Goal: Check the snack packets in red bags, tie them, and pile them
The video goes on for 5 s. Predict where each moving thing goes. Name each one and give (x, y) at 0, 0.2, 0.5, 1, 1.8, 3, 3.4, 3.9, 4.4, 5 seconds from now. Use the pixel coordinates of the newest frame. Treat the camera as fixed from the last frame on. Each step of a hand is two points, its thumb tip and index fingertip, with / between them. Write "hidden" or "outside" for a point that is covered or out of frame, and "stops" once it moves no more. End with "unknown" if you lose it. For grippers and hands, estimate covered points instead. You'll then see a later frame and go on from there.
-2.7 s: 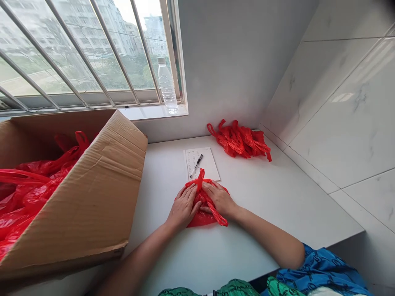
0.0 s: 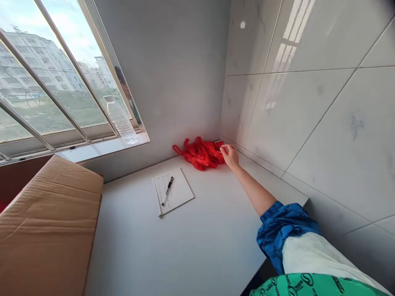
red plastic bag of snacks: hidden (220, 151) (223, 154) (184, 183) (178, 216) (180, 241) (179, 241) (179, 231) (178, 225) (184, 221)
right hand: (219, 150)/(219, 148) (213, 156)/(217, 153) (223, 156)/(224, 158) (199, 184)/(196, 182) (194, 199)/(194, 199) (186, 219)/(186, 219) (184, 224)/(182, 218) (198, 213)/(201, 213) (201, 195)/(205, 198) (210, 186)/(211, 187)

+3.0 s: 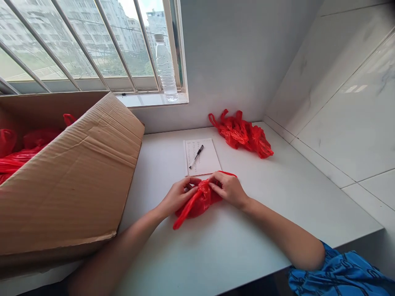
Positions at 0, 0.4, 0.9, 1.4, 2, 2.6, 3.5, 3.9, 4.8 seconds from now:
red plastic bag of snacks: (201, 200) (201, 200) (203, 191) (203, 186) (213, 184) (211, 197) (207, 211) (210, 200) (208, 195)
left hand: (199, 185)/(201, 182) (198, 186)/(201, 185) (191, 179)/(193, 179) (185, 174)/(185, 176) (172, 165)/(175, 163) (164, 199)/(171, 211) (187, 251)/(193, 260) (200, 209)/(190, 219) (196, 209)/(195, 181)
right hand: (210, 183)/(209, 183) (209, 187)/(208, 181) (226, 182)/(230, 184) (235, 165)/(238, 170) (249, 159)/(250, 160) (232, 173)/(231, 175) (220, 198)/(222, 200) (240, 202)/(232, 185) (226, 203)/(218, 174)

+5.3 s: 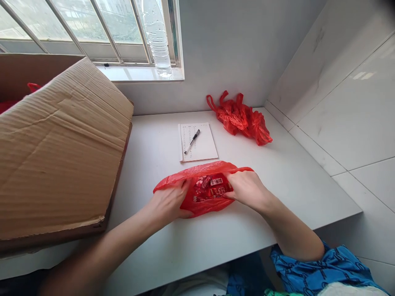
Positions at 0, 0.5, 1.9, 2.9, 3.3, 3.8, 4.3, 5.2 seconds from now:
red plastic bag of snacks: (204, 188) (205, 189) (202, 190) (204, 183) (206, 183) (210, 204) (202, 197) (188, 197)
black and clear pen: (193, 141) (193, 141) (193, 141) (193, 141) (193, 141) (193, 141) (187, 144) (198, 154)
left hand: (188, 211)/(192, 184) (200, 204)/(192, 198) (199, 177)/(201, 178) (177, 188)/(171, 189) (177, 186)/(183, 189) (220, 190)/(222, 171) (199, 189)/(199, 193) (190, 171)/(185, 183)
right hand: (229, 191)/(229, 185) (227, 193)/(226, 190) (211, 175)/(208, 180) (235, 177)/(239, 177) (236, 184)/(233, 187) (219, 174)/(214, 173) (195, 139)/(191, 140) (192, 157)/(197, 162)

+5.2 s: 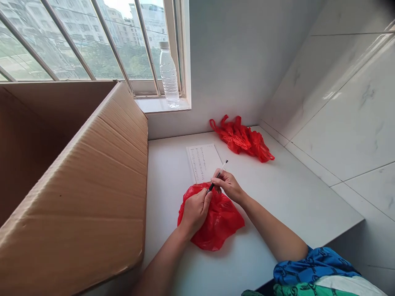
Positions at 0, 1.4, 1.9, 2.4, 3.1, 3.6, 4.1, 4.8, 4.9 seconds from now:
red plastic bag of snacks: (212, 219) (213, 218) (213, 219) (214, 219) (213, 222) (220, 220) (218, 223) (233, 220) (235, 220)
black and clear pen: (218, 176) (218, 163) (219, 163) (233, 172) (223, 183) (221, 166) (242, 171) stops
left hand: (210, 192)/(205, 204) (209, 196)/(205, 209) (208, 196)/(205, 209) (211, 195)/(207, 206) (212, 198)/(209, 208) (212, 205)/(210, 190) (213, 207)/(211, 209) (161, 191)/(156, 180) (160, 190)/(149, 174)
right hand: (212, 179)/(216, 183) (210, 166)/(212, 170) (211, 164)/(214, 169) (227, 173)/(222, 184) (213, 184)/(203, 194) (225, 165)/(214, 156) (224, 217)/(221, 210) (288, 197)/(287, 192) (298, 193)/(296, 189)

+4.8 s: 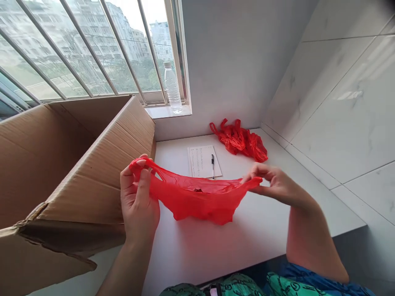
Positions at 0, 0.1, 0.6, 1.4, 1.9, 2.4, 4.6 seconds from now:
red plastic bag of snacks: (201, 198) (202, 199) (213, 201) (212, 209) (212, 210) (212, 207) hidden
left hand: (147, 170)/(145, 164) (147, 171)/(141, 160) (197, 161)/(203, 158) (204, 176)/(205, 178) (206, 184)/(213, 182) (184, 191)/(175, 176) unknown
right hand: (250, 186)/(253, 183) (260, 183)/(262, 181) (212, 162)/(205, 152) (211, 178)/(206, 187) (220, 195)/(215, 195) (249, 228)/(244, 200) (231, 214)/(224, 213)

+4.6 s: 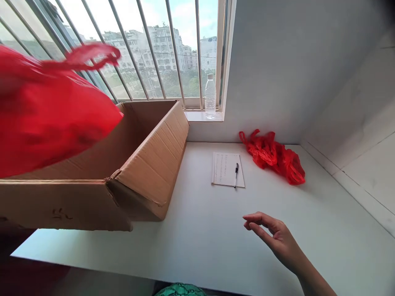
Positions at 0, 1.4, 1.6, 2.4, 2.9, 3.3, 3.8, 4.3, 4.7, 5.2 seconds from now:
red plastic bag of snacks: (291, 167) (291, 167) (291, 160) (233, 195) (222, 193) (225, 192) (224, 196) (224, 195) (224, 195) (220, 194)
right hand: (252, 226)/(244, 223) (302, 160)/(302, 161) (292, 154)/(294, 157) (249, 182)/(244, 179) (241, 198)/(239, 192) (232, 199)/(229, 182) (222, 210)/(223, 190) (244, 189)/(240, 185) (245, 191)/(242, 193) (239, 193)/(241, 206)

